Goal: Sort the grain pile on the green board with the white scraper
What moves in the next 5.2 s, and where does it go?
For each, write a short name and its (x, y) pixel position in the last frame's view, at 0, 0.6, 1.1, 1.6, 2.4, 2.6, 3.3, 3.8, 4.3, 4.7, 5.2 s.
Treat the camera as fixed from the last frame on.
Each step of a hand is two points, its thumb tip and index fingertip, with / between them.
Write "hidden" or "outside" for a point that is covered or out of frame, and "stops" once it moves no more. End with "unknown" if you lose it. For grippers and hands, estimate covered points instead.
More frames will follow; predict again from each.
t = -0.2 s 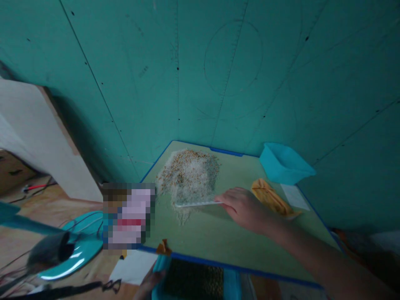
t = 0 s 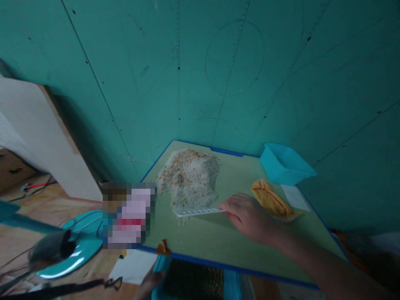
white slotted scraper: (201, 212) (209, 262) (199, 234) (194, 215) (209, 208) (207, 214) (220, 216) (237, 205) (248, 211) (247, 208) (253, 224)
blue tub of dark beans: (197, 282) (200, 290) (199, 287) (199, 286) (200, 291) (200, 291) (202, 285) stops
left hand: (157, 258)/(162, 247) (166, 265)/(172, 254) (167, 266)/(174, 255) (167, 266)/(173, 250) (167, 272)/(173, 260) (169, 270)/(174, 254) (168, 267)/(174, 248) (169, 267)/(176, 254) (173, 267)/(179, 247) (171, 266)/(177, 249) (171, 264)/(178, 256)
right hand: (225, 210)/(218, 212) (250, 262)/(236, 267) (222, 244)/(215, 243) (215, 225)/(209, 222) (234, 216)/(226, 216) (234, 220)/(226, 221) (246, 222)/(238, 222) (261, 214)/(253, 211) (272, 220)/(264, 218) (269, 217)/(260, 215) (282, 235)/(271, 231)

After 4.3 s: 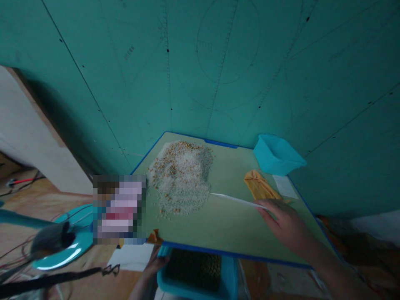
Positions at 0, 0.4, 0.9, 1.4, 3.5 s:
white slotted scraper: (238, 201) (237, 198) (243, 213) (242, 229) (255, 150)
blue tub of dark beans: (197, 272) (195, 273) (195, 271) (194, 272) (192, 262)
left hand: (165, 255)/(171, 236) (163, 255)/(169, 239) (163, 253)/(170, 245) (163, 255)/(168, 247) (158, 234)/(161, 232)
right hand: (261, 208)/(254, 207) (258, 205)/(250, 204) (270, 222)/(259, 218) (271, 241)/(258, 239) (262, 156)/(262, 155)

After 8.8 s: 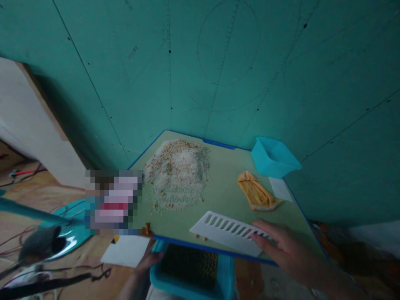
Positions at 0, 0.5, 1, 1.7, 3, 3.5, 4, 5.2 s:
white slotted scraper: (230, 232) (226, 244) (226, 212) (229, 207) (208, 244) (199, 208) (192, 207) (192, 222)
blue tub of dark beans: (192, 269) (192, 272) (192, 269) (193, 270) (188, 269) (181, 270) hidden (177, 268)
left hand: (162, 249)/(166, 240) (164, 250)/(173, 238) (164, 248)/(168, 236) (162, 252)/(169, 238) (160, 254)/(169, 240) (152, 255)/(160, 240) unknown
right hand: (253, 236)/(243, 231) (253, 251)/(242, 252) (250, 214)/(243, 212) (251, 210)/(243, 207) (237, 254)/(227, 248) (218, 215)/(214, 212) (210, 211)/(206, 208) (215, 224)/(208, 221)

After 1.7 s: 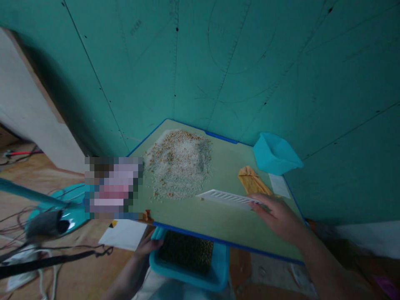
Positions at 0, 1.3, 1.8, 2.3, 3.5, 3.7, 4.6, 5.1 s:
white slotted scraper: (229, 199) (208, 234) (200, 199) (193, 197) (192, 211) (190, 214) (194, 210) (175, 194)
blue tub of dark beans: (189, 257) (184, 256) (178, 255) hidden (174, 254) (173, 254) (168, 252) (165, 252)
left hand: (160, 238)/(167, 226) (158, 240)/(167, 228) (150, 241)/(158, 227) unknown
right hand: (252, 203)/(243, 200) (237, 244)/(227, 238) (220, 206)/(215, 203) (212, 202)/(207, 199) (216, 214)/(209, 212) (216, 218)/(210, 215) (216, 216)/(210, 212) (193, 197)/(188, 192)

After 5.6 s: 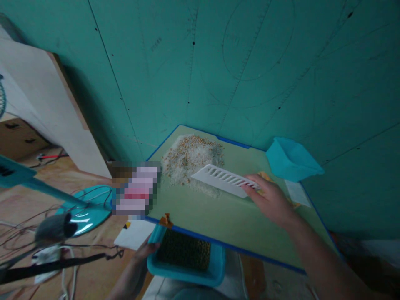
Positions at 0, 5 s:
white slotted scraper: (225, 181) (193, 189)
pile of mixed grains: (193, 162) (188, 155)
right hand: (244, 187)/(239, 182) (197, 177)/(194, 178)

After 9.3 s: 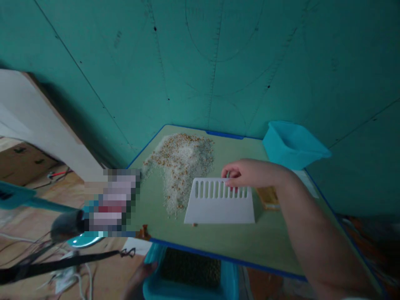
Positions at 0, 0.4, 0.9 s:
white slotted scraper: (220, 201) (214, 215) (206, 224)
blue tub of dark beans: (191, 273) (194, 274) (201, 280)
left hand: (154, 259)/(157, 240) (158, 259)/(166, 241) (168, 261)/(175, 252)
right hand: (227, 187)/(224, 187) (223, 200)/(222, 201) (216, 210)/(216, 210)

